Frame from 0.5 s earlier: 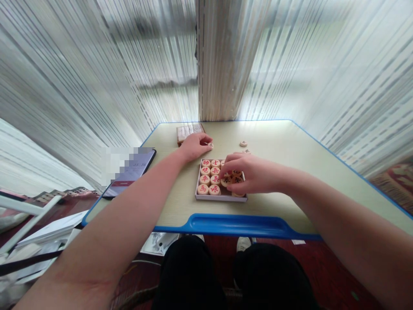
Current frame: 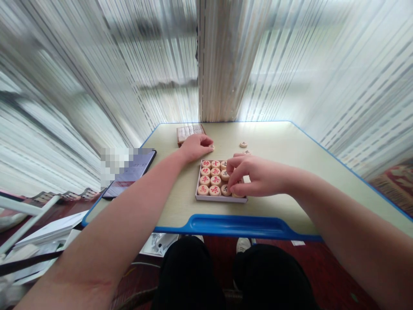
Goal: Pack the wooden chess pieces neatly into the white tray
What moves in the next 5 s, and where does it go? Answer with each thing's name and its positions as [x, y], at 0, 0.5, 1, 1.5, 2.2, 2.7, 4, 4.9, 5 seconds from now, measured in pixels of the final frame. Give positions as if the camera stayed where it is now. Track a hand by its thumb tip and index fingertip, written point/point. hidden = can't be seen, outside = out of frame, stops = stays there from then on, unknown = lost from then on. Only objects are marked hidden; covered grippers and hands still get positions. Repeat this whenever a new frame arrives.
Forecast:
round wooden chess piece: [212, 147] [211, 147] [210, 146] [210, 147] [211, 147] [211, 147] [228, 143] [230, 156] [229, 157]
left hand: [213, 150]/[213, 144] [212, 149]/[213, 144] [212, 149]/[212, 145] [212, 149]/[212, 145] [212, 149]/[213, 145] [213, 148]/[213, 144] [229, 149]/[228, 138] [221, 152]/[222, 148] [220, 152]/[221, 149]
right hand: [232, 188]/[231, 195] [232, 185]/[230, 192] [235, 171]/[227, 177] [236, 188]/[226, 194] [231, 175]/[224, 181] [233, 161]/[227, 165] [234, 146]/[235, 143] [230, 158]/[232, 154] [229, 159]/[232, 156]

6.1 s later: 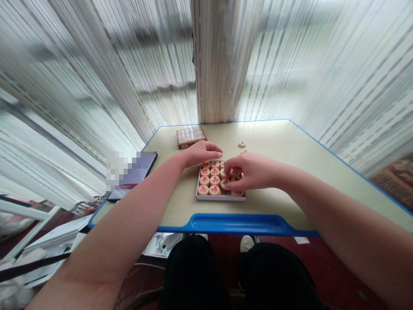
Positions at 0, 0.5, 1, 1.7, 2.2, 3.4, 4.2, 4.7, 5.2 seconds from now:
round wooden chess piece: [242, 144] [242, 144] [242, 144] [242, 144] [237, 147] [226, 183] [226, 191] stops
right hand: [227, 186]/[230, 180] [227, 187]/[226, 182] [226, 185]/[226, 180] [247, 141]/[244, 135] [240, 150]/[233, 147] [226, 188]/[224, 183] [227, 197]/[225, 192] [232, 184]/[222, 190] [234, 181]/[224, 191]

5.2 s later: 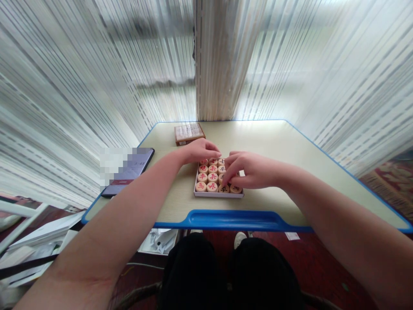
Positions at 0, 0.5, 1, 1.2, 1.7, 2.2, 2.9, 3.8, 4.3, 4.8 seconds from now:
round wooden chess piece: [242, 153] [242, 153] [242, 153] [242, 153] [243, 153] [243, 153] [227, 144] [226, 149] [228, 144] [227, 180]
left hand: [221, 157]/[220, 158] [221, 157]/[220, 158] [221, 157]/[220, 158] [221, 157]/[220, 158] [221, 157]/[220, 157] [222, 156]/[220, 157] [228, 146]/[224, 148] [227, 143]/[224, 148] [228, 140]/[225, 143] [225, 134]/[221, 144]
right hand: [232, 179]/[222, 188] [231, 178]/[221, 186] [232, 183]/[225, 193] [231, 184]/[227, 194] [237, 148]/[231, 147] [243, 156]/[238, 155] [228, 144]/[224, 140] [227, 144]/[225, 136] [228, 148]/[228, 143] [230, 183]/[226, 178]

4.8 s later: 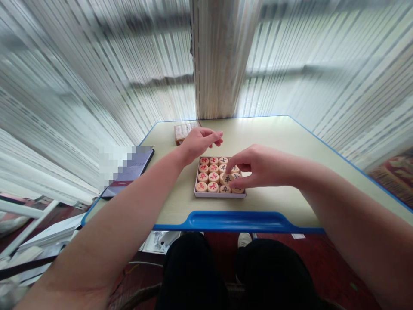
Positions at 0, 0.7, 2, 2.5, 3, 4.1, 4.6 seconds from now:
left hand: [226, 131]/[222, 142] [228, 136]/[224, 145] [228, 136]/[224, 146] [230, 137]/[225, 147] [229, 138]/[225, 147] [224, 139]/[222, 147] [215, 135]/[211, 144]
right hand: [232, 183]/[228, 177] [229, 191]/[224, 184] [230, 178]/[223, 178] [223, 176]/[220, 178] [216, 184]/[209, 187] [219, 178]/[212, 170] [233, 200]/[217, 142]

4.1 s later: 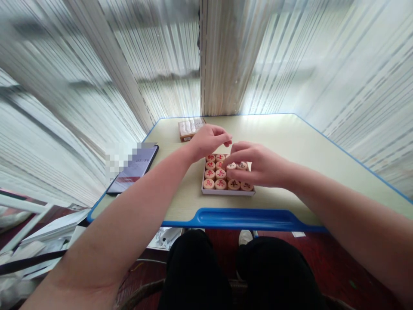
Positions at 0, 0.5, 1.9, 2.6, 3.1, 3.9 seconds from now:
white tray of chess pieces: [228, 175] [227, 172] [232, 151] stops
left hand: [232, 135]/[230, 144] [222, 132]/[217, 141] [216, 147]/[219, 133] [218, 144]/[220, 134] [218, 168]/[218, 129] [221, 166]/[219, 136]
right hand: [228, 175]/[220, 167] [241, 198]/[224, 139] [251, 149]/[246, 149] [250, 149]/[247, 148] [250, 169]/[245, 128] [246, 166]/[239, 128]

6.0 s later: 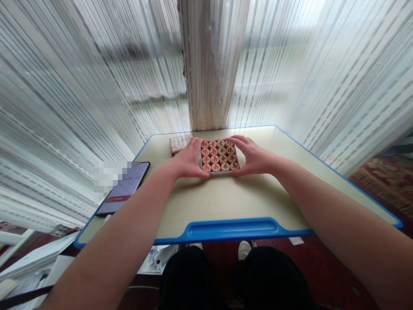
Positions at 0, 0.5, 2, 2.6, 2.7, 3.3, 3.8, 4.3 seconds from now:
white tray of chess pieces: [219, 157] [220, 162] stops
left hand: [209, 176]/[209, 141] [210, 180]/[209, 148] [210, 181]/[208, 151] [210, 182]/[208, 152] [210, 181]/[208, 152] [210, 182]/[208, 152] [210, 182]/[207, 151] [209, 181]/[205, 146]
right hand: [234, 174]/[223, 138] [235, 176]/[223, 146] [234, 180]/[226, 148] [234, 180]/[226, 152] [234, 180]/[226, 152] [234, 180]/[227, 148] [234, 180]/[227, 148] [234, 179]/[228, 143]

